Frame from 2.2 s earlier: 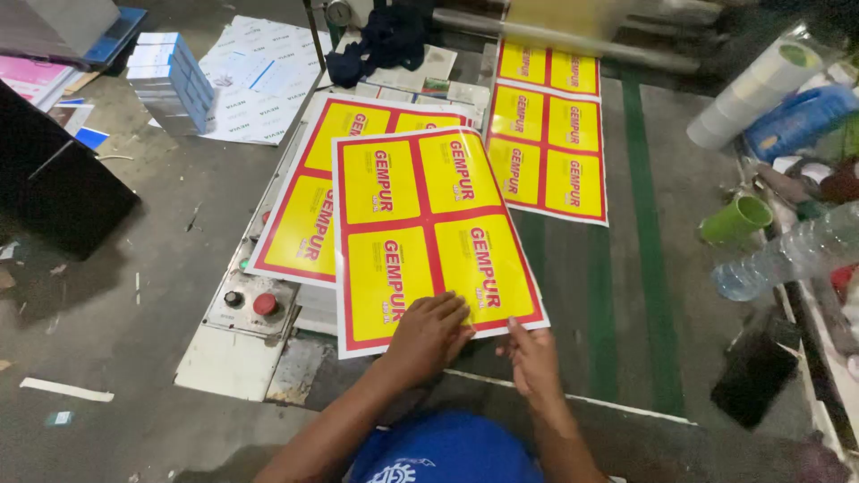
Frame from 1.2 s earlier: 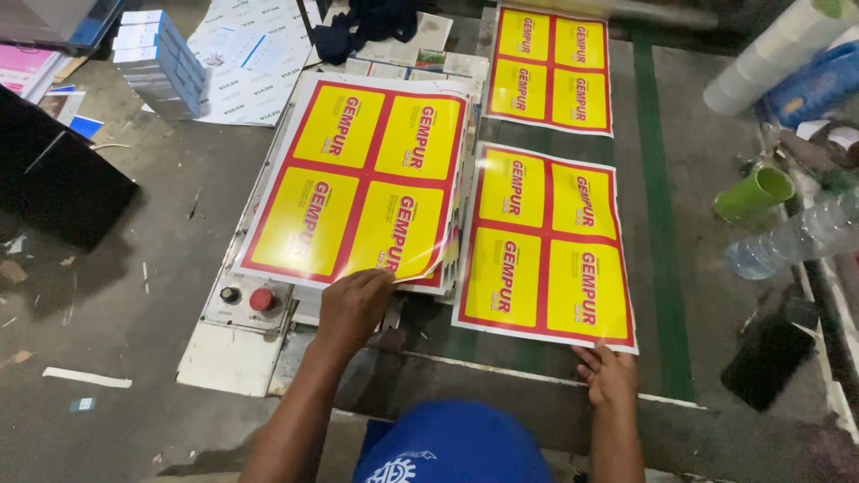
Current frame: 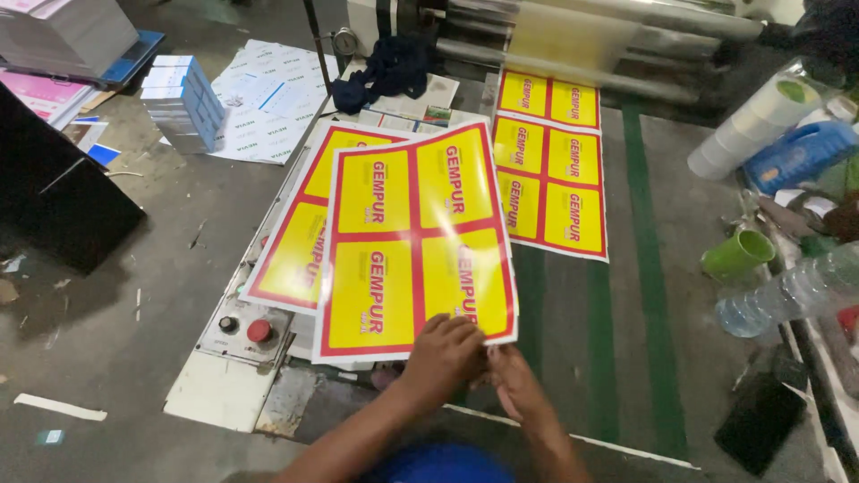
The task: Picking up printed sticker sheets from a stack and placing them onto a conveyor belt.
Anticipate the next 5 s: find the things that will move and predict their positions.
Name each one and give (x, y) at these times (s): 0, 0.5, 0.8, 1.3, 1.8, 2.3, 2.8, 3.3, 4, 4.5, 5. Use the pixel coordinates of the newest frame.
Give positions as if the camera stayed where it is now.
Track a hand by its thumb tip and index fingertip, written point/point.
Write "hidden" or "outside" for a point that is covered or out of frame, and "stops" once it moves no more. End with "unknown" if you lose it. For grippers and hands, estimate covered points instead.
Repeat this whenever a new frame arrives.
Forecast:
yellow and red sticker sheet: (415, 235) (527, 282) (546, 294) (534, 245) (546, 209) (546, 209) (546, 209) (546, 209) hidden hidden hidden
yellow and red sticker sheet: (329, 208) (329, 208) (379, 219) (374, 227) (416, 268) (479, 285) (546, 314) (539, 273) (552, 217) stops
yellow and red sticker sheet: hidden hidden hidden hidden (361, 236) (361, 236) (361, 236) (383, 249) (441, 267) (516, 293) (542, 318)
yellow and red sticker sheet: hidden hidden hidden hidden hidden hidden hidden hidden (366, 230) (366, 230) (385, 236)
left hand: (478, 355)/(479, 333) (414, 340)/(409, 312) (391, 333)/(390, 318) (387, 323)/(388, 312) (473, 368)/(469, 354) (428, 339)/(425, 320) (384, 335)/(387, 319) (383, 315)/(378, 311) (489, 382)/(479, 363) (416, 337)/(412, 319) (381, 319)/(380, 311)
right hand: (496, 348)/(483, 335) (585, 390)/(583, 386) (599, 395)/(597, 390) (576, 323)/(570, 322) (499, 367)/(486, 354) (575, 386)/(571, 384) (618, 417)/(619, 410) (592, 350)/(591, 345) (501, 367)/(489, 357) (586, 395)/(585, 387) (605, 417)/(600, 413)

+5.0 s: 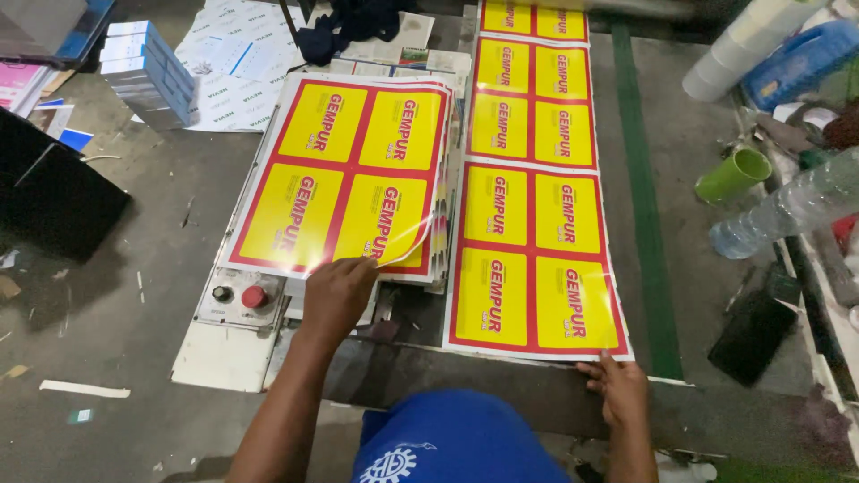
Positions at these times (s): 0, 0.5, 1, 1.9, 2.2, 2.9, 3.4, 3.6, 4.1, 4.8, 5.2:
yellow and red sticker sheet: (530, 251) (529, 220) (506, 163) (506, 163) (506, 163) (506, 163) hidden hidden hidden hidden hidden
yellow and red sticker sheet: (352, 169) (345, 172) (344, 182) (522, 272) (524, 279) (525, 201) stops
yellow and red sticker sheet: hidden hidden hidden (345, 166) (349, 167) (366, 190) (418, 228) (462, 239) (553, 276) (531, 240) (514, 127)
yellow and red sticker sheet: hidden hidden hidden hidden hidden hidden (345, 167) (345, 167) (345, 167) (357, 174) (363, 170)
left hand: (375, 274)/(373, 266) (372, 269)/(369, 263) (401, 287)/(399, 276) (374, 289)/(370, 266) (357, 260)/(357, 255) (395, 294)/(391, 280) (482, 347)/(478, 325) (416, 297)/(414, 283) (375, 280)/(373, 266) (354, 266)/(352, 260) (390, 281)/(386, 268)
right hand: (605, 351)/(601, 348) (592, 306)/(587, 307) (545, 311)/(537, 303) (606, 359)/(607, 353) (601, 375)/(602, 366) (570, 345)/(564, 337) (512, 323)/(506, 316) (556, 335)/(553, 328) (621, 390)/(617, 386) (582, 335)/(578, 335) (575, 341)/(569, 334)

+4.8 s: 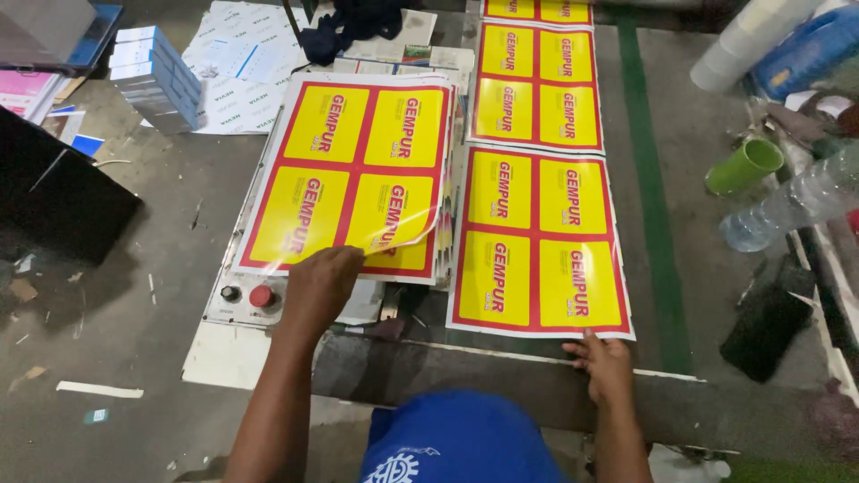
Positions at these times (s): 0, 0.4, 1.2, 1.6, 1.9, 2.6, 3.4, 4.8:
yellow and red sticker sheet: (534, 235) (514, 118) (514, 118) (514, 118) (514, 118) (514, 118) hidden hidden
yellow and red sticker sheet: (357, 169) (362, 165) (503, 238) (549, 278) (536, 273) (529, 217) stops
yellow and red sticker sheet: hidden hidden (358, 167) (352, 174) (357, 168) (349, 172) (426, 219) (529, 221)
yellow and red sticker sheet: hidden hidden hidden hidden hidden hidden (270, 211) (344, 169)
left hand: (357, 262)/(356, 257) (393, 278)/(390, 264) (403, 295)/(400, 271) (366, 277)/(369, 265) (384, 281)/(373, 275) (356, 257)/(352, 253) (481, 354)/(480, 332) (370, 276)/(366, 267)
right hand: (589, 330)/(584, 330) (582, 336)/(576, 329) (579, 343)/(576, 339) (612, 378)/(619, 363) (596, 381)/(595, 373) (569, 346)/(560, 343) (497, 324)/(487, 323) (586, 312)/(584, 311)

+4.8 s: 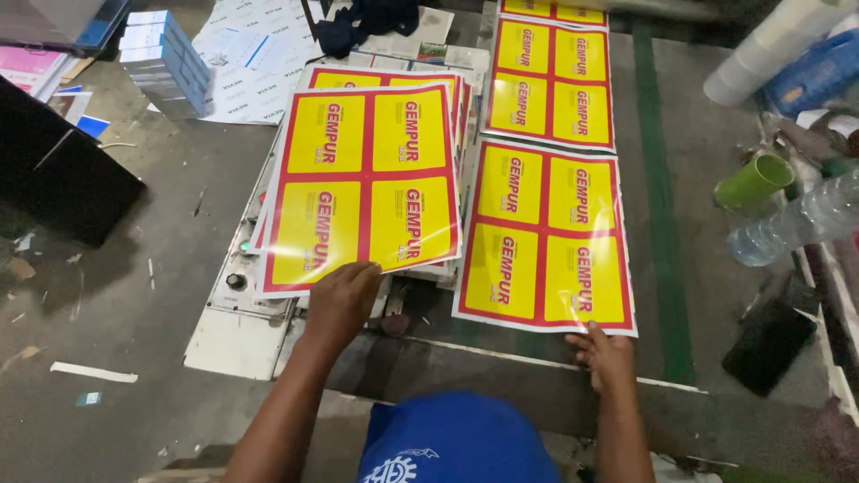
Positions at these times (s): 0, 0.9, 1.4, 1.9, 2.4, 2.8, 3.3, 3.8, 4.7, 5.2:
yellow and red sticker sheet: (542, 231) (556, 164) (556, 164) (556, 164) (556, 164) (556, 164) hidden hidden hidden hidden
yellow and red sticker sheet: (366, 176) (438, 222) (464, 321) (564, 290) (571, 256) (555, 156) (559, 93) stops
yellow and red sticker sheet: (319, 165) (319, 165) (319, 165) (319, 165) (369, 160) (383, 164) (376, 160) (460, 210) (545, 229) (565, 96)
yellow and red sticker sheet: hidden hidden hidden hidden hidden hidden hidden (360, 159) (367, 162) (391, 192)
left hand: (380, 279)/(376, 270) (468, 336)/(471, 320) (472, 356)/(478, 336) (400, 309)/(400, 270) (387, 258)/(379, 255) (391, 282)/(391, 269) (404, 286)/(404, 272) (483, 335)/(487, 311) (378, 251)/(370, 253) (444, 310)/(440, 303)
right hand: (592, 323)/(590, 322) (502, 346)/(491, 335) (540, 356)/(539, 346) (589, 389)/(594, 376) (573, 342)/(567, 343) (578, 284)/(576, 278) (562, 266)/(554, 262) (532, 328)/(524, 322) (596, 324)/(592, 321) (538, 334)/(532, 324)

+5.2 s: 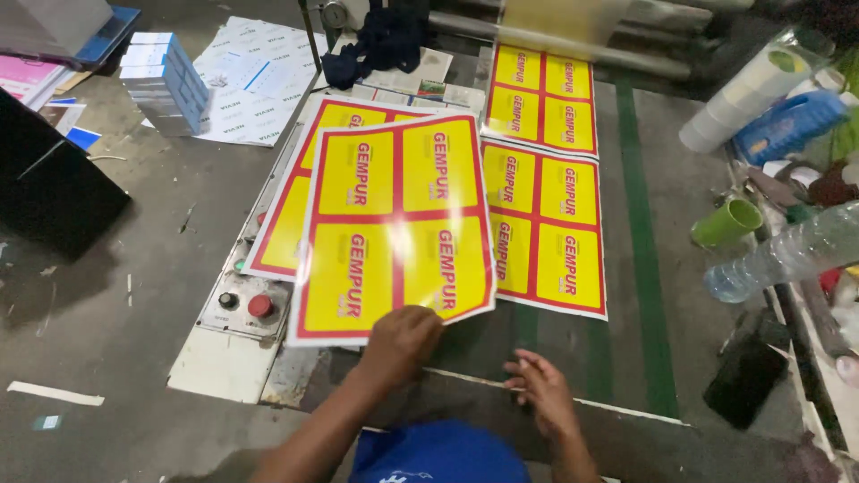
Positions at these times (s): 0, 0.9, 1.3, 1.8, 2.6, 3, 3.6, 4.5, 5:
yellow and red sticker sheet: (399, 217) (539, 297) (540, 304) (544, 259) (540, 182) (540, 182) (540, 182) hidden hidden
yellow and red sticker sheet: (315, 184) (315, 184) (374, 192) (390, 200) (426, 245) (514, 273) (540, 289) (559, 164) (559, 164)
yellow and red sticker sheet: hidden hidden hidden hidden (328, 191) (328, 191) (379, 191) (418, 242) (510, 264)
left hand: (439, 333)/(435, 326) (375, 303)/(380, 278) (365, 280)/(364, 278) (375, 282)/(372, 275) (492, 367)/(484, 341) (408, 320)/(402, 284) (385, 289)/(383, 281) (480, 361)/(481, 341) (433, 333)/(431, 303)
right hand: (527, 361)/(520, 352) (598, 405)/(598, 398) (588, 417)/(587, 408) (576, 353)/(574, 349) (517, 342)/(509, 341) (585, 387)/(585, 379) (583, 404)/(583, 395) (497, 365)/(490, 349) (580, 384)/(576, 377)

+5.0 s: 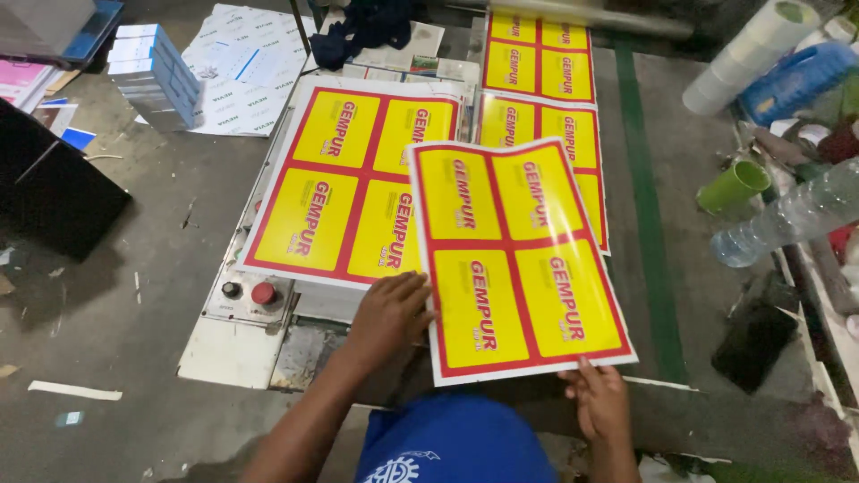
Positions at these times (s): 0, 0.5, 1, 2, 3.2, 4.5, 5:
yellow and red sticker sheet: (507, 246) (548, 285) (549, 290) (534, 195) (534, 45) stops
yellow and red sticker sheet: (366, 174) (381, 170) (387, 175) (374, 168) (521, 233) (532, 160) (532, 160)
yellow and red sticker sheet: hidden hidden hidden hidden (360, 179) (402, 212) (477, 245)
left hand: (433, 318)/(429, 289) (382, 274)/(380, 265) (385, 275)/(380, 268) (382, 282)/(380, 273) (409, 303)/(394, 273) (478, 328)/(474, 314) (410, 298)/(408, 281)
right hand: (583, 360)/(578, 354) (609, 399)/(605, 391) (613, 407)/(610, 399) (572, 274)/(569, 271) (588, 348)/(587, 342) (494, 336)/(487, 316) (579, 355)/(572, 349)

